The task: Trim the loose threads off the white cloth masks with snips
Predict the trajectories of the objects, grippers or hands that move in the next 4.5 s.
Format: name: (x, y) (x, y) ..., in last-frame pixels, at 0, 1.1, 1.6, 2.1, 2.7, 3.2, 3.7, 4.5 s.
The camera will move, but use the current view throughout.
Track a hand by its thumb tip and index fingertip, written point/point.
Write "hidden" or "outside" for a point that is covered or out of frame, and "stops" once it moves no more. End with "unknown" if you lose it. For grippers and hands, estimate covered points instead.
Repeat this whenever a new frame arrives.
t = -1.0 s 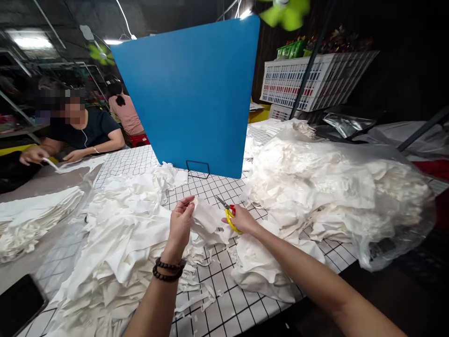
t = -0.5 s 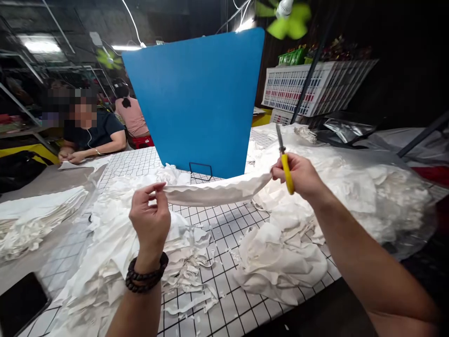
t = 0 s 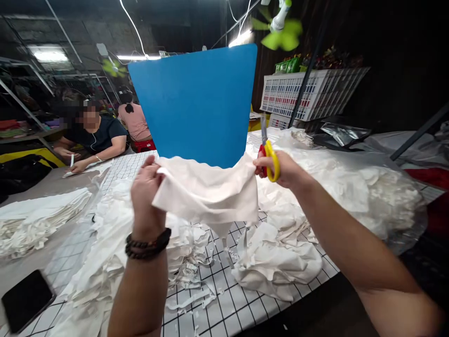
yellow and red handled scissors: (267, 152) (234, 232) (238, 232) (240, 233) (250, 245) (250, 246) (248, 246) (235, 219)
white cloth mask: (208, 192) (226, 214) (226, 214) (224, 220) (225, 224) (225, 225) (225, 225) (212, 231)
left hand: (171, 166)/(166, 158) (229, 236)/(228, 244) (233, 242)/(234, 244) unknown
right hand: (250, 163)/(258, 164) (232, 239)/(229, 231) (235, 239)/(234, 230) (231, 236)/(235, 232) (246, 252)/(253, 244) (244, 254)/(252, 247) (243, 253)/(252, 248) (231, 226)/(231, 222)

